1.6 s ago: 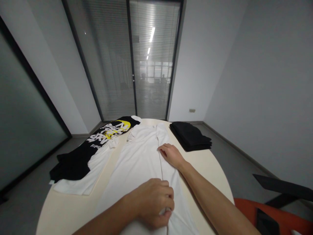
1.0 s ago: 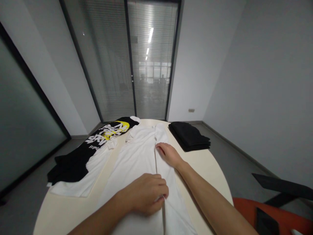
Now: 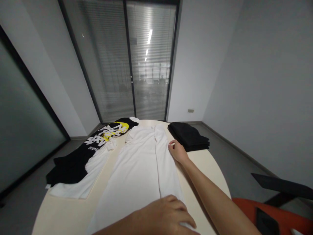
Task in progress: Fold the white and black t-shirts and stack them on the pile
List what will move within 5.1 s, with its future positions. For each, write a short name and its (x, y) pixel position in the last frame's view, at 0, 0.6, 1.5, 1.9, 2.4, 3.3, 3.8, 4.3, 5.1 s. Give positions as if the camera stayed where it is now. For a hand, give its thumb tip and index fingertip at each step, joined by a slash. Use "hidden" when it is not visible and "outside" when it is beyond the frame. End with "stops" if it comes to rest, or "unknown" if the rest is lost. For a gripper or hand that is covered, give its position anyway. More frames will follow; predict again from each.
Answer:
white t-shirt: (143, 172) (143, 172) (146, 172) (152, 174) (148, 168) (151, 163) (154, 166) stops
left hand: outside outside outside/(189, 199) outside/(202, 202) (178, 214)/(179, 183) (175, 203)/(180, 185) (161, 204)/(168, 185) (143, 163)/(147, 156) (136, 147)/(135, 142)
right hand: (170, 146)/(169, 146) (168, 147)/(168, 146) (158, 155)/(158, 147) (163, 158)/(161, 150) (157, 138)/(159, 133) (160, 134)/(163, 133) (161, 134)/(161, 135) stops

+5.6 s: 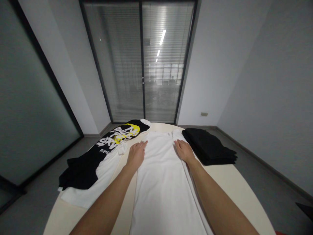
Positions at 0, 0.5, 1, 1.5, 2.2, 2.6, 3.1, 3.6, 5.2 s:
left hand: (142, 150)/(147, 141) (137, 144)/(138, 138) (132, 139)/(132, 133) (134, 142)/(135, 139) (131, 146)/(134, 141) (131, 145)/(134, 142) (134, 140)/(133, 136) (136, 137)/(136, 138) (128, 137)/(128, 132)
right hand: (176, 142)/(174, 143) (175, 142)/(174, 143) (175, 143)/(174, 143) (175, 143)/(174, 143) (173, 145)/(172, 142) (167, 149)/(166, 150) (168, 149)/(167, 150) (169, 148)/(168, 149) (141, 175)/(138, 160)

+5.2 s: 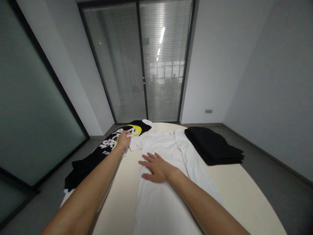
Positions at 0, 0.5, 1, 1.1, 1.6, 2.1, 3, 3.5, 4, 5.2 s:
left hand: (130, 138)/(130, 133) (133, 134)/(133, 131) (145, 141)/(146, 133) (143, 148)/(142, 139) (141, 150)/(142, 148) (142, 150)/(142, 149) (141, 150)/(146, 150) (139, 149)/(143, 147) (142, 148)/(143, 148) (147, 148)/(143, 143)
right hand: (142, 177)/(139, 161) (142, 184)/(137, 163) (157, 149)/(157, 152) (158, 150)/(157, 149) (156, 153)/(155, 150) (153, 140)/(155, 140) (150, 132)/(151, 135) (148, 132)/(148, 126) (153, 136)/(151, 134) (150, 150)/(149, 148)

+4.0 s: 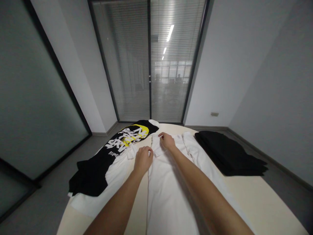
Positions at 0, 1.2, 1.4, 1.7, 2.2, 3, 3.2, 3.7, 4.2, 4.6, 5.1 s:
white t-shirt: (176, 180) (178, 185) (178, 185) (179, 186) (179, 188) (184, 187) (188, 188) (198, 191) (200, 194) (200, 196) (193, 190)
left hand: (151, 151)/(152, 152) (156, 152)/(152, 146) (157, 153)/(154, 149) (157, 165)/(152, 157) (156, 191)/(152, 186) (162, 211)/(168, 205) (167, 221)/(180, 209) outside/(213, 227) outside outside outside/(188, 198)
right hand: (162, 138)/(159, 136) (161, 155)/(159, 152) (163, 152)/(160, 151) (163, 152)/(160, 150) (151, 145)/(154, 143) (157, 142)/(155, 142) (161, 142)/(160, 138) (178, 150)/(174, 141) (177, 152)/(175, 142) (184, 152)/(180, 147) (179, 156)/(183, 149)

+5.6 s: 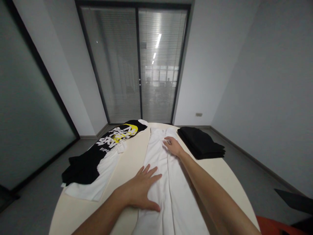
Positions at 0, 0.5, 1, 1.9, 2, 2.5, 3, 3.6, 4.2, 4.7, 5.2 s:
white t-shirt: (167, 170) (166, 165) (166, 165) stops
left hand: (160, 216)/(162, 176) (158, 193)/(159, 164) (147, 180)/(151, 179) (148, 178)/(150, 175) (151, 187)/(155, 181) (151, 202)/(160, 184) (160, 195)/(162, 197) (161, 214)/(169, 209) (171, 228)/(173, 226) (168, 229)/(175, 233) (165, 230)/(172, 230)
right hand: (165, 142)/(164, 139) (164, 145)/(167, 141) (160, 165)/(160, 166) (160, 196)/(155, 198) (166, 183)/(162, 184) (173, 199)/(162, 167) (173, 182)/(168, 184) (175, 189)/(168, 190) (174, 179)/(168, 180) (173, 168)/(166, 170) (169, 166)/(164, 166)

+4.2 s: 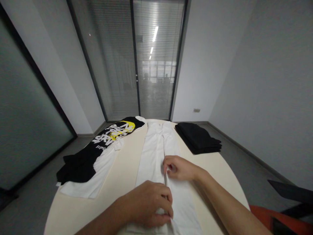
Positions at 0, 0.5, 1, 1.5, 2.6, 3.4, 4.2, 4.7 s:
white t-shirt: (160, 159) (160, 160) (160, 160) (160, 161) (166, 171) stops
left hand: (168, 222)/(169, 220) (164, 222)/(171, 226) (161, 224)/(168, 223) (171, 225)/(178, 204) (163, 190)/(164, 193) (166, 187)/(169, 191) (160, 191)/(164, 169) (168, 200)/(172, 176)
right hand: (171, 174)/(165, 175) (170, 163)/(163, 165) (166, 162)/(161, 162) (167, 166)/(159, 156) (171, 159)/(166, 161) (167, 160)/(164, 161) (164, 164)/(161, 157) (166, 156)/(163, 155)

